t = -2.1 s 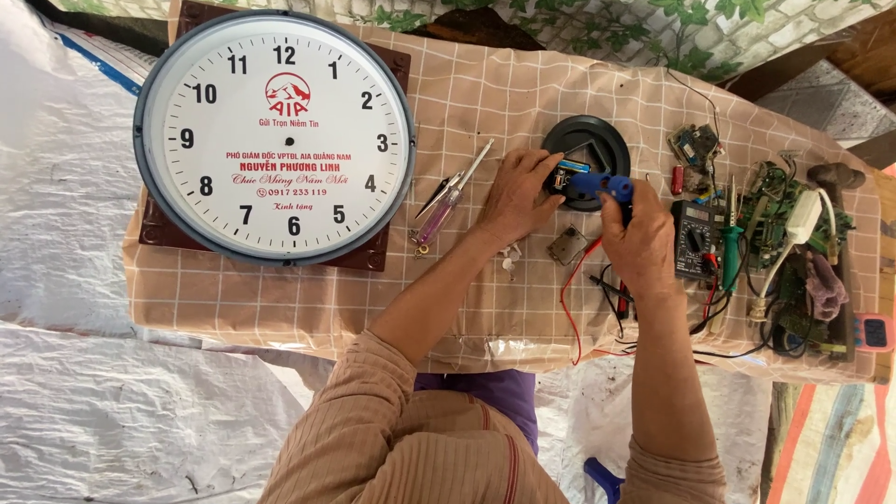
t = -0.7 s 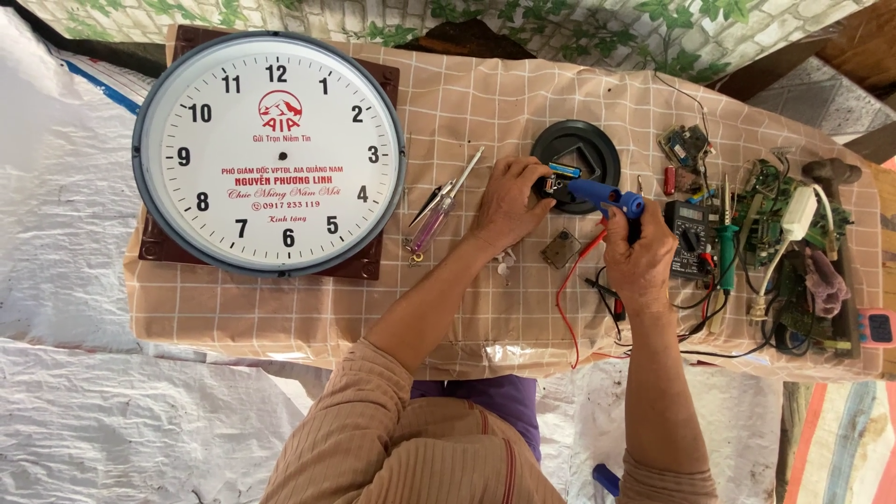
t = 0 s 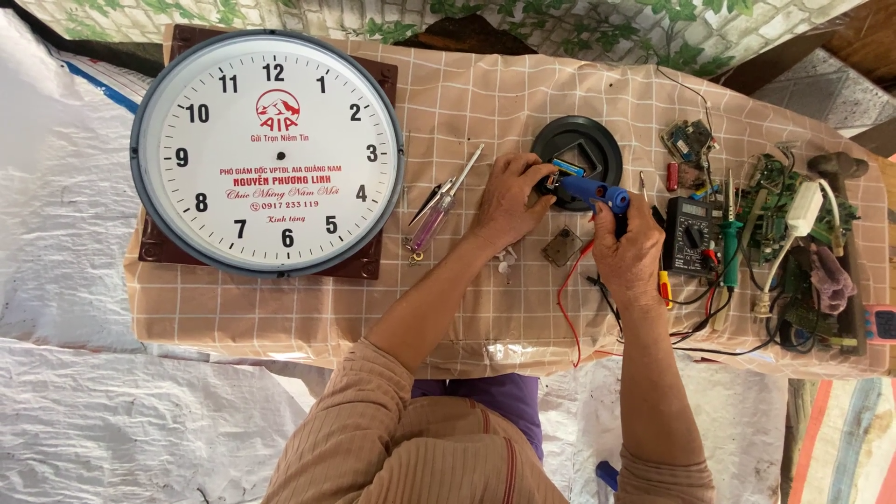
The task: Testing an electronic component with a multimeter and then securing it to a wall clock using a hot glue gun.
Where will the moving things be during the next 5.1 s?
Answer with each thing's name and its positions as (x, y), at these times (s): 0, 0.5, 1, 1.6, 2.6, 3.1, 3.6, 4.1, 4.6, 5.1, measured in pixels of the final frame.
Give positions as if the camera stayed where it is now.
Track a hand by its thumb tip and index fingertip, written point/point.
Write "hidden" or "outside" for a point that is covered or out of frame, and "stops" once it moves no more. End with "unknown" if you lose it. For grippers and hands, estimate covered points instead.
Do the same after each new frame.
blue hot glue gun: (599, 193) (601, 194) (628, 204) (649, 206) (643, 196) (643, 196) (643, 196) (636, 209) (629, 222) (647, 215)
right hand: (605, 204)/(615, 200) (605, 207)/(617, 203) (634, 214)/(635, 222) (652, 220)/(660, 213) (585, 195)/(580, 187) (560, 167)/(557, 170) (560, 165)/(560, 168) (575, 181)/(570, 166) (602, 266)/(628, 243) (650, 242)/(666, 220)

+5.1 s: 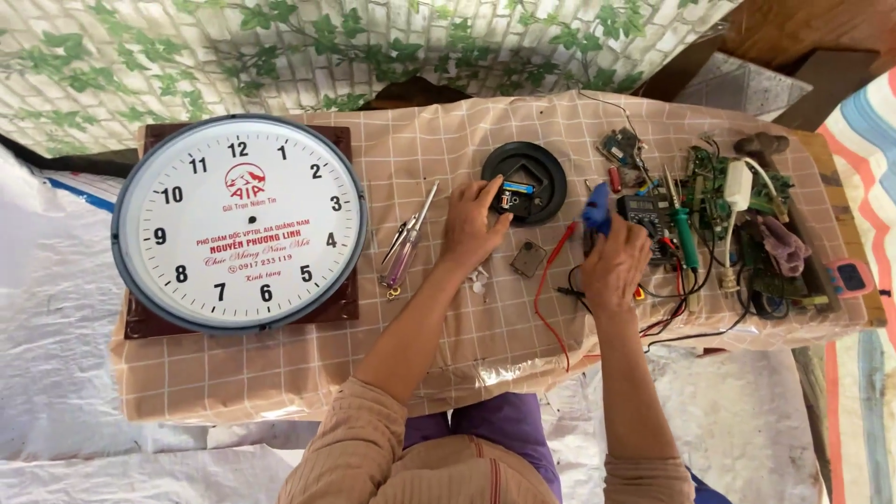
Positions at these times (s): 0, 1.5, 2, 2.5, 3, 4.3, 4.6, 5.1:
blue hot glue gun: (596, 214) (544, 212) (544, 213) (542, 217) (542, 211) (532, 196) (532, 189) (544, 174)
right hand: (604, 237)/(612, 214) (557, 241)/(564, 216) (555, 242)/(563, 216) (552, 241)/(558, 220) (552, 236)/(560, 214) (547, 215)/(551, 192) (544, 207)/(547, 186) (555, 192)/(564, 181)

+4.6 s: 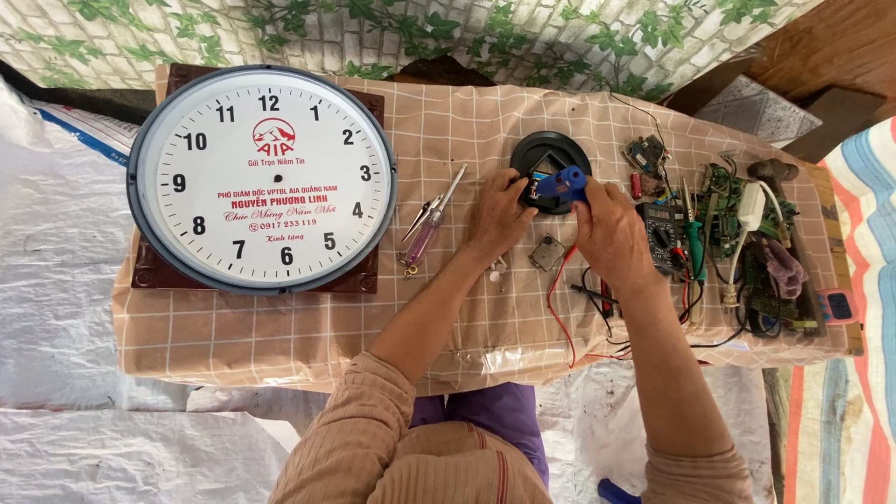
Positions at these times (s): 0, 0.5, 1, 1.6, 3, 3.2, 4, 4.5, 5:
blue hot glue gun: (564, 183) (574, 171) (576, 170) (577, 175) (565, 173) (572, 172) (589, 183) (594, 194) (584, 190)
right hand: (577, 203)/(582, 182) (587, 190)/(595, 180) (589, 190)/(596, 179) (590, 193)/(596, 180) (576, 193)/(583, 179) (582, 193)/(589, 181) (601, 204)/(605, 189) (607, 214)/(613, 198) (595, 210)/(602, 194)

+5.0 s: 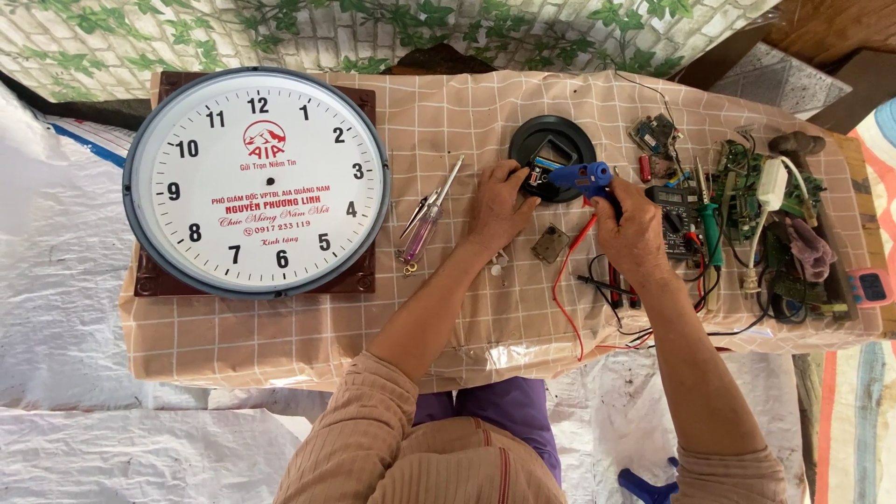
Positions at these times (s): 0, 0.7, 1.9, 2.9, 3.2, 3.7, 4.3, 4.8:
left hand: (538, 200)/(528, 170) (538, 200)/(529, 171) (539, 199)/(530, 170) (540, 200)/(531, 168) (539, 198)/(532, 168) (537, 195)/(533, 171) (550, 194)/(540, 148) (551, 191)/(540, 149)
right hand: (596, 198)/(603, 181) (582, 187)/(587, 170) (592, 184)/(583, 166) (572, 191)/(578, 184) (580, 205)/(583, 188) (584, 203)/(584, 180) (582, 201)/(575, 177) (583, 194)/(585, 189)

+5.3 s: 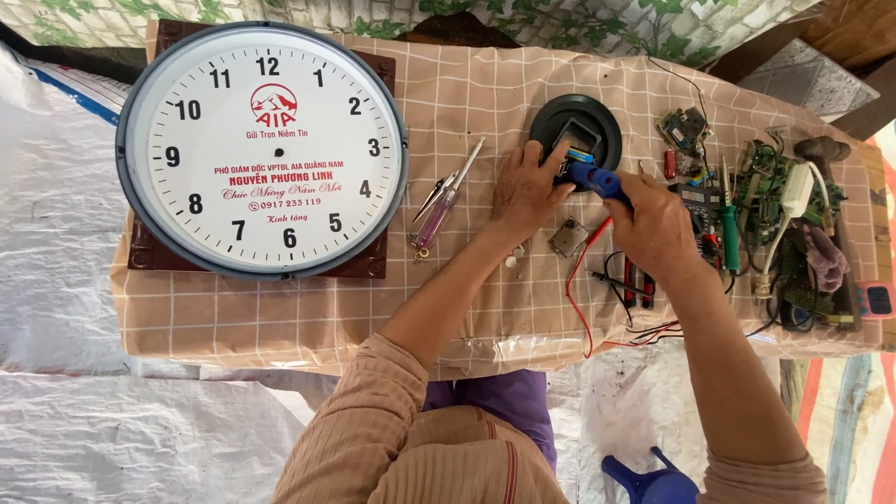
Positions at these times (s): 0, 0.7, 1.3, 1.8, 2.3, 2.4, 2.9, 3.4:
blue hot glue gun: (596, 179) (675, 169) (752, 191) (744, 192) (743, 200) stops
black clock movement with blue battery: (574, 167) (576, 165) (577, 166) (578, 167) (578, 169) (578, 169) (578, 185) (532, 217)
left hand: (573, 187)/(569, 137) (572, 188)/(570, 143) (573, 185)/(569, 142) (572, 187)/(569, 143) (570, 184)/(571, 141) (571, 185)/(572, 142) (560, 153)/(555, 133) (528, 196)/(530, 186)
right hand: (610, 200)/(611, 179) (679, 188)/(685, 163) (752, 213)/(772, 194) (732, 204)/(754, 187) (583, 198)/(595, 147) (585, 199)/(595, 148) (576, 215)/(599, 169) (538, 243)/(558, 201)

